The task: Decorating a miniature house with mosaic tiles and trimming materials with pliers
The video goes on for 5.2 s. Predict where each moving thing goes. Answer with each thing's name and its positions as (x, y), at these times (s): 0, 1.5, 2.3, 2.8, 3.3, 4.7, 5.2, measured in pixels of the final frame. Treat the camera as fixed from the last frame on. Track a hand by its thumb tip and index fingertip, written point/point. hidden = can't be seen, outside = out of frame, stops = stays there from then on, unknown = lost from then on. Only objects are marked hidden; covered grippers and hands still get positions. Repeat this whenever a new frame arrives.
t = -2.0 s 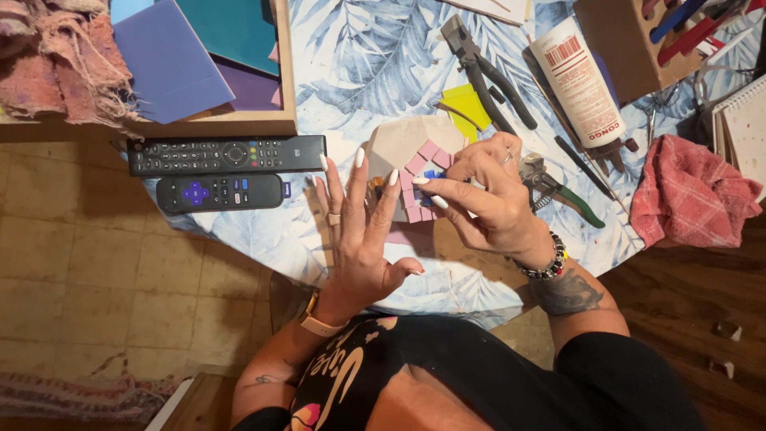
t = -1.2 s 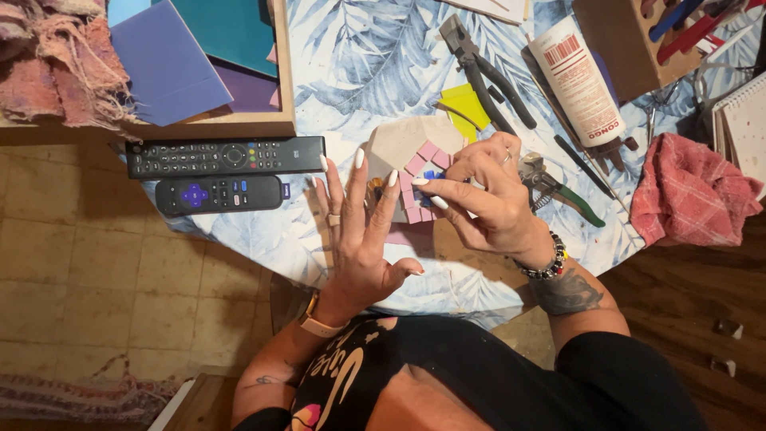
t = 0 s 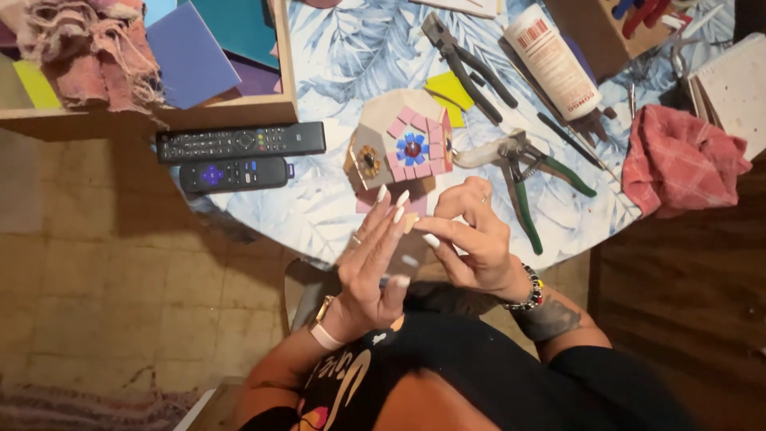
green-handled tile nippers: (527, 174) (579, 184) (520, 222) (497, 245) (497, 247) stops
small pink mosaic tile: (409, 223) (444, 264) (454, 262) (461, 266) stops
left hand: (406, 285)/(406, 219) (435, 263)/(438, 253) (447, 263)/(443, 253) (451, 265)/(438, 257) (452, 264)/(439, 256) (453, 268)/(451, 278) (454, 268)/(451, 279)
right hand: (426, 235)/(413, 226) (599, 218)/(596, 236) (533, 244)/(529, 221) (523, 259)/(521, 235) (524, 261)/(524, 240) (525, 263)/(535, 250) (531, 266)/(533, 248)

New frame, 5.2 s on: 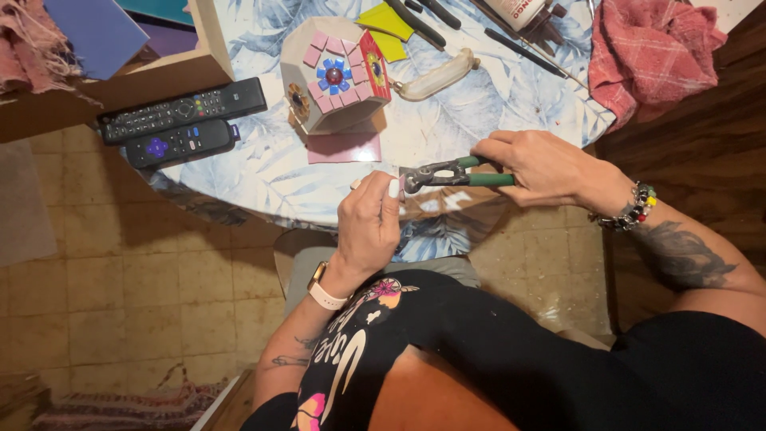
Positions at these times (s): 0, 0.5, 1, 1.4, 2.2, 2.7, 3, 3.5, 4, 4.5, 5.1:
green-handled tile nippers: (455, 174) (454, 174) (454, 174) (468, 165) (458, 169) (450, 181) (450, 179) (450, 182) (451, 182) (465, 187) (466, 144)
small pink mosaic tile: (401, 184) (401, 185) (400, 186) (402, 196) (394, 209) (393, 216) (392, 210) (393, 209) (395, 209) (408, 212) (388, 197)
left hand: (390, 185)/(396, 200) (390, 185)/(395, 200) (388, 187)/(394, 202) (393, 192)/(395, 211) (382, 202)/(387, 214) (384, 210)/(369, 217) (383, 205)/(363, 215) (385, 202)/(384, 215) (385, 204)/(391, 213) (401, 206)/(401, 215) (379, 194)/(379, 212)
right hand: (487, 181)/(488, 163) (485, 181)/(491, 165) (481, 180)/(488, 165) (494, 170)/(492, 156) (487, 175)/(490, 152) (479, 184)/(477, 165) (477, 180)/(477, 167) (483, 186)/(488, 166) (484, 187)/(492, 168) (497, 195)/(507, 172) (500, 171)/(485, 126)

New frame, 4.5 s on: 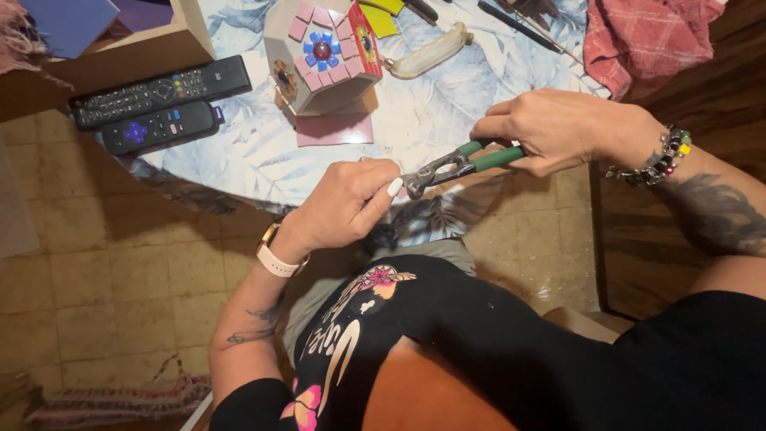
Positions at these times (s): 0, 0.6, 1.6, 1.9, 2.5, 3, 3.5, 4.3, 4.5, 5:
green-handled tile nippers: (460, 164) (459, 121) (377, 23) stops
small pink mosaic tile: (401, 192) (380, 177) (372, 83) (370, 51) (312, 64) (316, 1) (301, 19) (279, 46) (284, 49) (284, 43)
left hand: (394, 185)/(394, 195) (370, 173)/(371, 192) (300, 136)/(292, 105) (334, 135)/(282, 65) (341, 131)/(285, 55) (345, 136)/(285, 61) (309, 124)/(267, 62) (316, 127)/(280, 56) (315, 127)/(281, 56) (305, 117)/(273, 47)
right hand: (492, 173)/(502, 149) (493, 148)/(479, 102) (366, 87)/(368, 83) (371, 47)/(368, 38) (337, 71)/(336, 78) outside outside (254, 26)/(293, 13) (264, 28)/(282, 23) outside

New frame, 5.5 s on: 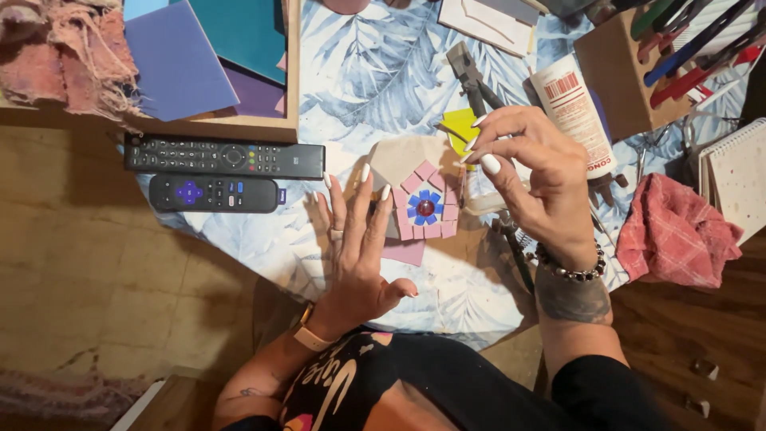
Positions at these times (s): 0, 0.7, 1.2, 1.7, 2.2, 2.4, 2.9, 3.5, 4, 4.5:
right hand: (482, 156)/(471, 159) (476, 159)/(464, 160) (475, 160)/(463, 161) (476, 160)/(465, 161) (476, 162)/(465, 162) (475, 162)/(466, 162) (461, 179)/(453, 175) (444, 216)/(419, 206) stops

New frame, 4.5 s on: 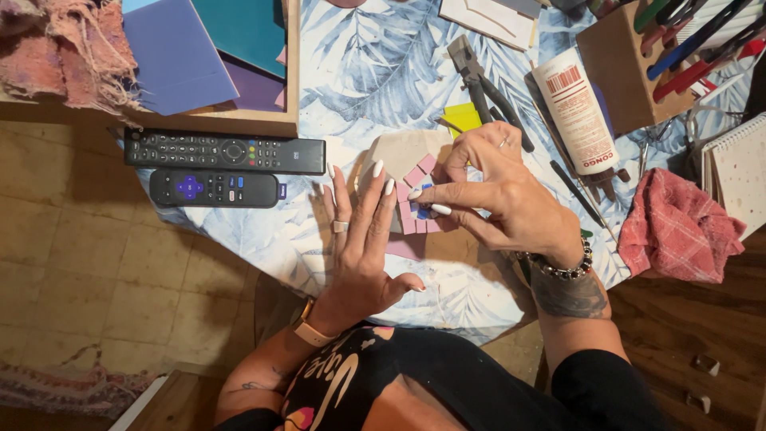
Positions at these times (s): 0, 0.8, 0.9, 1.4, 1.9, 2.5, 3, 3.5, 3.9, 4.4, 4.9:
left hand: (423, 293)/(397, 187) (426, 290)/(398, 188) (428, 290)/(399, 188) (430, 289)/(398, 188) (435, 289)/(401, 187) (439, 289)/(406, 190) (443, 290)/(409, 188) (444, 289)/(411, 189) (443, 290)/(408, 188) (412, 304)/(383, 209) (413, 295)/(392, 210)
right hand: (440, 206)/(417, 198) (447, 203)/(422, 194) (447, 203)/(422, 194) (453, 201)/(431, 194) (465, 205)/(435, 194) (468, 203)/(438, 197) (466, 204)/(436, 196) (467, 204)/(440, 195) (467, 204)/(439, 195) (478, 199)/(455, 184) (514, 134)/(501, 122)

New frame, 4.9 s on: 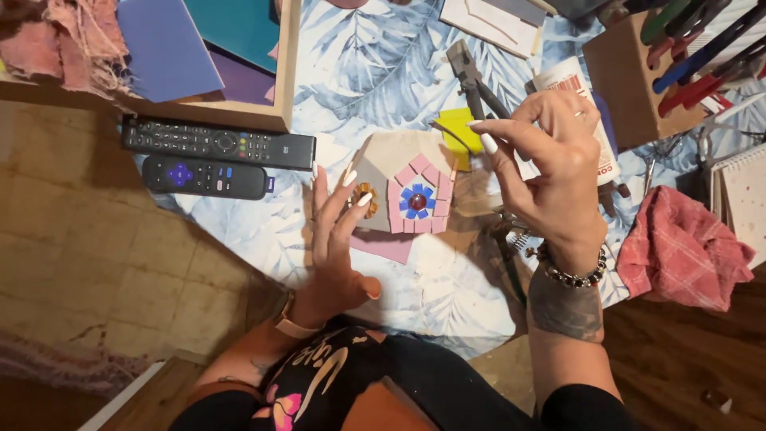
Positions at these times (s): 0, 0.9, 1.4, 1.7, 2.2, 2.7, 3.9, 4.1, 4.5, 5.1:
small pink mosaic tile: (394, 189) (394, 189) (394, 189) (394, 189) (394, 189) (393, 191) (393, 196) (395, 194) (412, 210) (419, 331)
left hand: (374, 294)/(364, 208) (395, 291)/(382, 193) (376, 299)/(370, 200) (365, 303)/(368, 202) (364, 299)/(367, 198) (363, 299)/(365, 200) (370, 301)/(365, 201) (365, 302)/(356, 199) (348, 317)/(342, 229) (416, 369)/(416, 350)
right hand: (492, 138)/(478, 125) (485, 141)/(476, 130) (463, 150)/(454, 137) (439, 168)/(427, 152) (424, 188)/(407, 176) (400, 209)/(383, 172) (395, 199)/(386, 184) (405, 198)/(392, 186) (412, 225)/(410, 201) (426, 358)/(429, 357)

